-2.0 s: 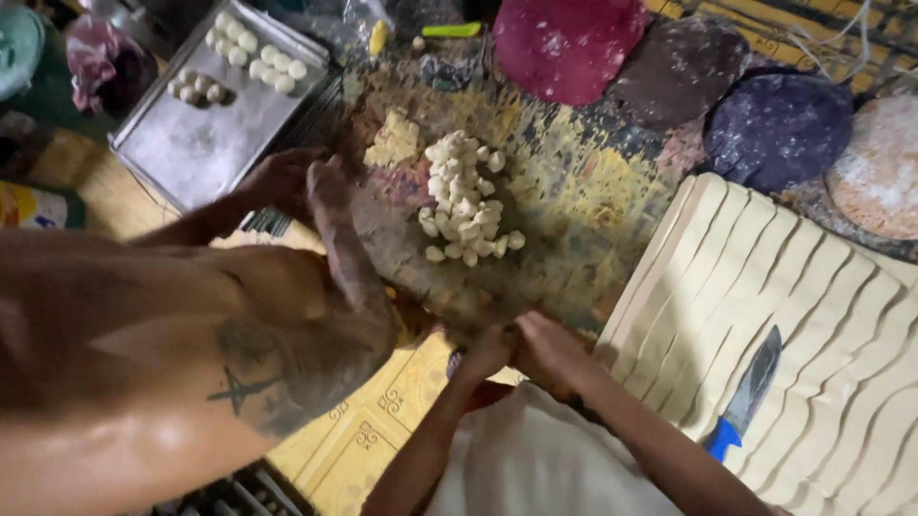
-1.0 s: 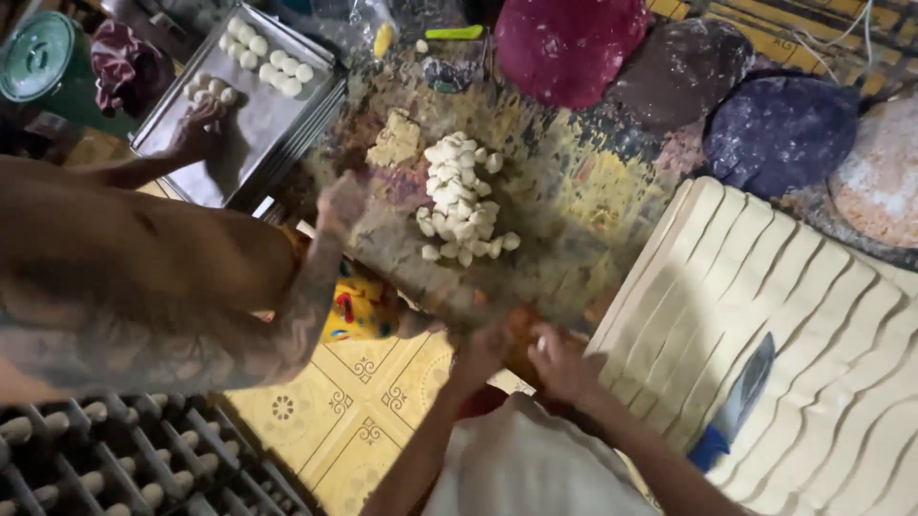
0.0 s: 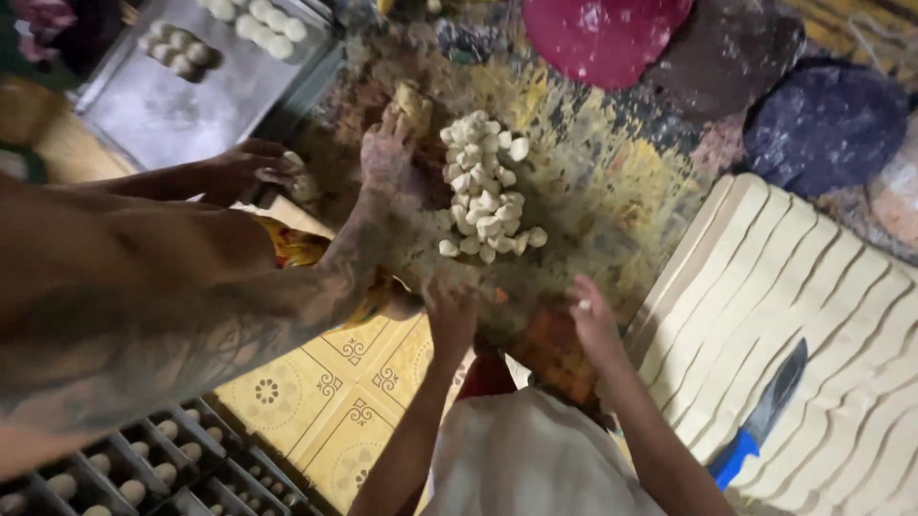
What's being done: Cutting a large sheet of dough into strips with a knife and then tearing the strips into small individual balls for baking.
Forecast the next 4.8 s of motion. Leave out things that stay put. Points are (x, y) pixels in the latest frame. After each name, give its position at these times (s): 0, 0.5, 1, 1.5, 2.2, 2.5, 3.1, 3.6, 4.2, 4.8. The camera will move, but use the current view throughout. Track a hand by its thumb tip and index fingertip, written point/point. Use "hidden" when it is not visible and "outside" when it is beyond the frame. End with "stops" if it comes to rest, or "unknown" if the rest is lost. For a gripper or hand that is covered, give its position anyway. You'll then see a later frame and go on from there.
long dough strip: (686, 275) (686, 275) (686, 275) (686, 275) (686, 276) (678, 280) (549, 285) (577, 290) (566, 290) (673, 325)
small dough piece: (584, 304) (563, 283) (541, 261) (658, 302) hidden hidden hidden hidden hidden hidden
left hand: (471, 294)/(446, 265) (485, 234)/(454, 198) (473, 254)/(434, 214) (669, 319)/(657, 301) (784, 196)/(778, 154) (766, 219)/(763, 206) (460, 290)/(446, 277) (523, 305)/(508, 284) (512, 297)/(495, 277) (542, 328)/(541, 310)
right hand: (575, 306)/(577, 276) (493, 217)/(480, 188) (529, 250)/(530, 242) (786, 326)/(756, 307) (820, 213)/(828, 191) (795, 212)/(791, 194) (693, 298)/(696, 307) (609, 330)/(619, 321) (600, 376)/(600, 356) (739, 331)/(727, 322)

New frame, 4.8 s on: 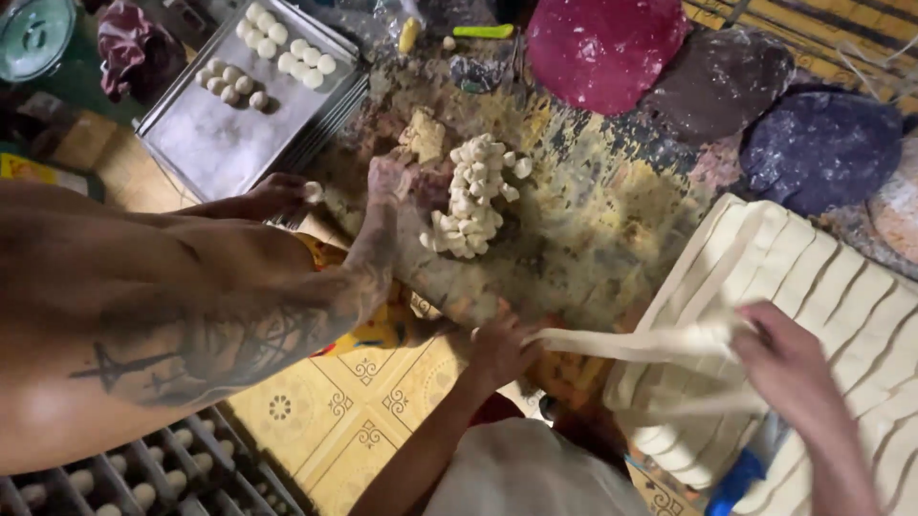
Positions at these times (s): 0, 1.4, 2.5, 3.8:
long dough strip: (674, 344) (660, 315) (667, 308) (675, 306)
left hand: (541, 340)/(541, 323) (509, 336)/(508, 363) (524, 305)/(519, 329) (543, 321)/(537, 316)
right hand: (730, 342)/(719, 334) (510, 379)/(508, 350) (534, 366)/(534, 359) (561, 344)/(545, 318)

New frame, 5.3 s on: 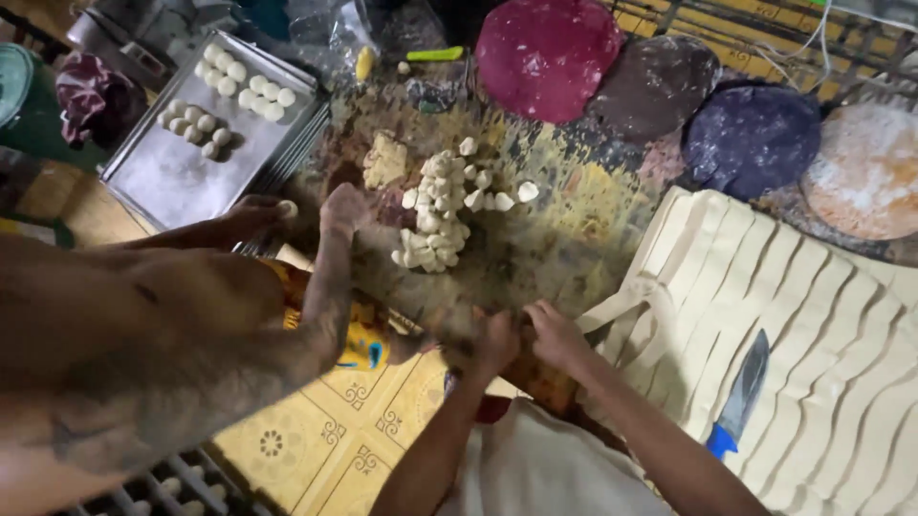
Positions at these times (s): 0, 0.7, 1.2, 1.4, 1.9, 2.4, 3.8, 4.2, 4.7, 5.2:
long dough strip: (637, 292) (633, 302) (621, 318) (624, 316) (614, 328) (619, 331) (618, 341) (618, 339) (615, 344) (602, 347)
left hand: (521, 330)/(520, 329) (529, 327)/(523, 335) (499, 274)/(481, 258) (522, 328)/(519, 327) (495, 272)/(480, 265) (511, 301)/(501, 321) (511, 305)/(510, 326) (514, 304)/(496, 274) (501, 288)/(494, 304) (514, 323)/(507, 325)
right hand: (533, 344)/(522, 316) (533, 346)/(516, 312) (517, 336)/(510, 321) (534, 338)/(516, 305) (505, 336)/(507, 333) (516, 337)/(527, 341) (526, 343)/(524, 338) (528, 299)/(517, 289) (512, 346)/(521, 346) (531, 344)/(513, 306)

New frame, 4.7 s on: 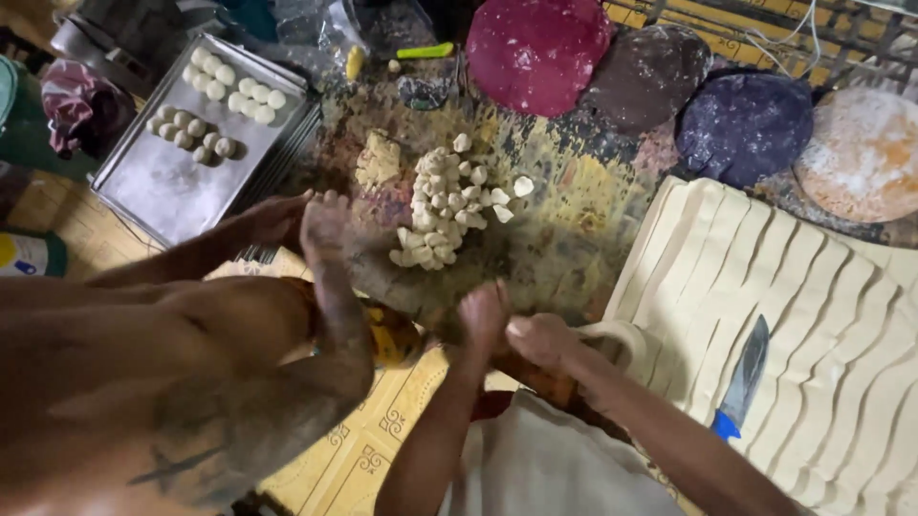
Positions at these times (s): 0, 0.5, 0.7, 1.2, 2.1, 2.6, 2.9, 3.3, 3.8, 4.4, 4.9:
long dough strip: (617, 333) (604, 335) (603, 336) (604, 357) (590, 377) (600, 353) (602, 347) (600, 352) (544, 334) (531, 327) (511, 336)
left hand: (501, 280)/(495, 297) (515, 315)/(508, 317) (510, 318)/(505, 325) (504, 273)/(492, 268) (508, 273)/(489, 244) (523, 303)/(513, 321) (515, 285)/(511, 307) (527, 305)/(526, 312) (523, 303)/(518, 327) (519, 324)/(515, 329) (507, 281)/(493, 276)
right hand: (514, 338)/(524, 337) (534, 335)/(514, 297) (535, 347)/(515, 303) (505, 332)/(516, 318) (524, 287)/(527, 290) (534, 340)/(526, 323) (542, 340)/(543, 344) (535, 327)/(525, 303) (522, 353)/(531, 345) (546, 339)/(524, 310) (526, 340)/(523, 343)

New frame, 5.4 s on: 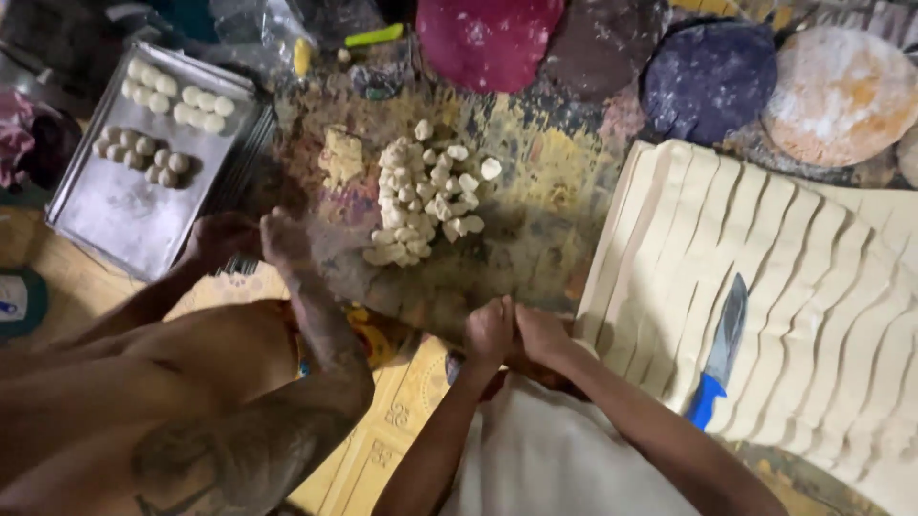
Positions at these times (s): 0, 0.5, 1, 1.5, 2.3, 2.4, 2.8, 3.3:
left hand: (506, 298)/(503, 322) (502, 297)/(495, 269) (503, 291)/(494, 305) (512, 330)/(515, 328) (525, 332)/(527, 317) (529, 332)/(529, 325) (525, 329)/(518, 344) (475, 323)/(459, 295)
right hand: (523, 334)/(513, 321) (508, 325)/(504, 320) (511, 343)/(518, 347) (546, 347)/(542, 331) (513, 360)/(522, 331) (530, 363)/(540, 334) (529, 376)/(528, 355) (493, 354)/(487, 331)

